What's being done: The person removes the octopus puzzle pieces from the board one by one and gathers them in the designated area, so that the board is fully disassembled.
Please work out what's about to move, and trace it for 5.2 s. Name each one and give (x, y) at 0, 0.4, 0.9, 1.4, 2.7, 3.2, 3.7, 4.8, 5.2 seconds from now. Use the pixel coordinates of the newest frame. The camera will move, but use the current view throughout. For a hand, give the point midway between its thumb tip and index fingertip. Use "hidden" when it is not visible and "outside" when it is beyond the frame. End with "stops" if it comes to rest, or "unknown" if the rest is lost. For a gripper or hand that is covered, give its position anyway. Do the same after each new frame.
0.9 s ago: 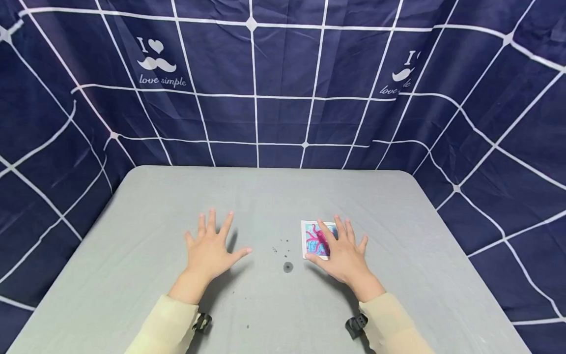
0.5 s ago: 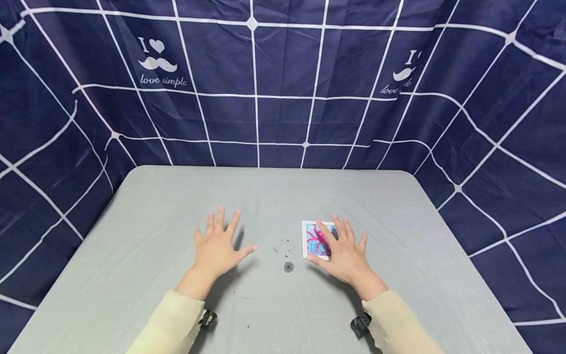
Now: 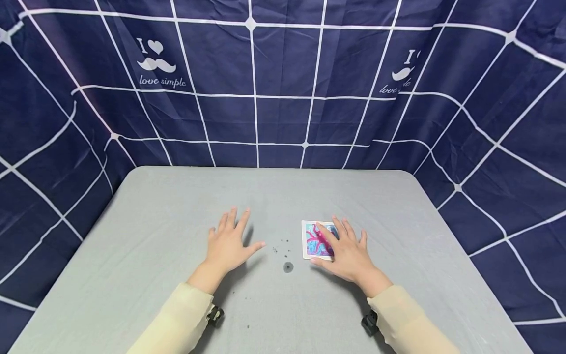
left hand: (263, 226) (272, 223) (285, 223) (292, 220) (309, 222) stops
right hand: (324, 243) (322, 248) (324, 253) stops

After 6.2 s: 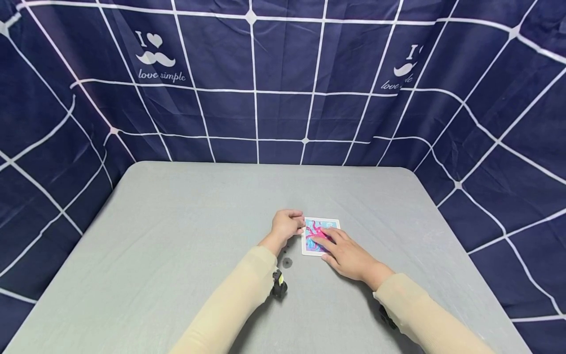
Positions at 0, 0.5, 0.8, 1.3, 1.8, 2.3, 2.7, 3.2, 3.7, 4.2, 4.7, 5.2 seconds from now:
light blue corner puzzle piece with pink tentacle: (310, 225) (310, 225) (310, 225) (311, 225) (312, 225) (309, 223) (304, 224) (292, 223) (277, 221) (263, 218) (252, 218) (247, 219)
left hand: (311, 218) (314, 220) (315, 220) (315, 223) (315, 223) (314, 222) (307, 221) (296, 219) (280, 218) (266, 216) (255, 216) (250, 217)

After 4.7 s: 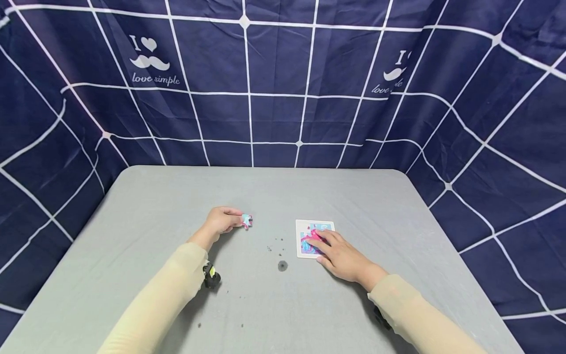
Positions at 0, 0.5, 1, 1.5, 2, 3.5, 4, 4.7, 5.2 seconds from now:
left hand: (250, 218) (245, 219) (243, 220) (242, 219) (245, 215) (296, 221) (308, 224) (314, 225) (316, 225)

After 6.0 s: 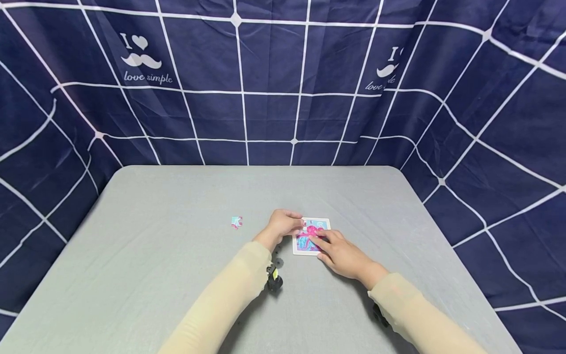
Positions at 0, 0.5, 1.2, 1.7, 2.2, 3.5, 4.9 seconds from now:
light blue edge puzzle piece with side tabs: (311, 223) (311, 223) (311, 223) (312, 223) (309, 221) (274, 214) (261, 221)
left hand: (312, 222) (313, 222) (314, 224) (315, 224) (313, 223) (275, 214) (260, 222)

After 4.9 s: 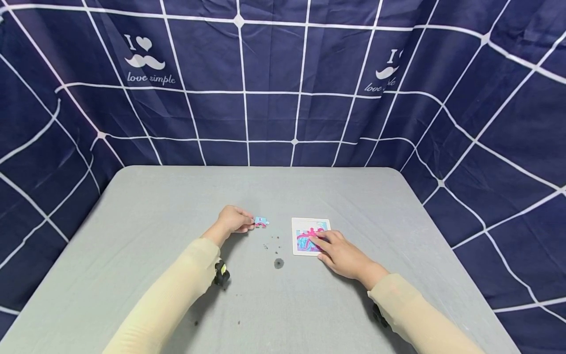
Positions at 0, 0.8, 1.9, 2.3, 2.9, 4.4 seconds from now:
left hand: (261, 222) (262, 218) (291, 226) (301, 229) (311, 228) (324, 225)

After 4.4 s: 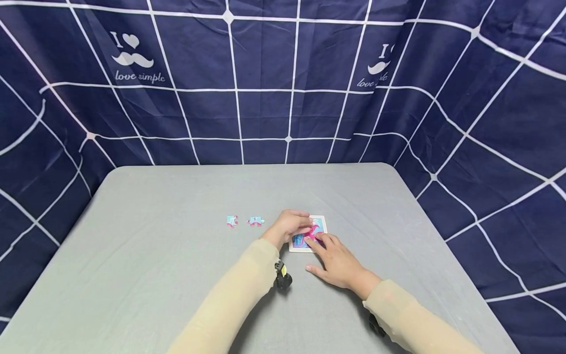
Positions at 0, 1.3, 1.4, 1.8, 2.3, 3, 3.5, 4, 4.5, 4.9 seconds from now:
light blue corner puzzle piece with dark pink patch: (318, 223) (318, 223) (318, 223) (318, 223) (318, 223) (315, 221) (301, 217) (286, 214) (278, 217) (278, 219)
left hand: (320, 220) (320, 218) (321, 218) (322, 220) (323, 220) (320, 218) (307, 213) (292, 211) (284, 214) (282, 216)

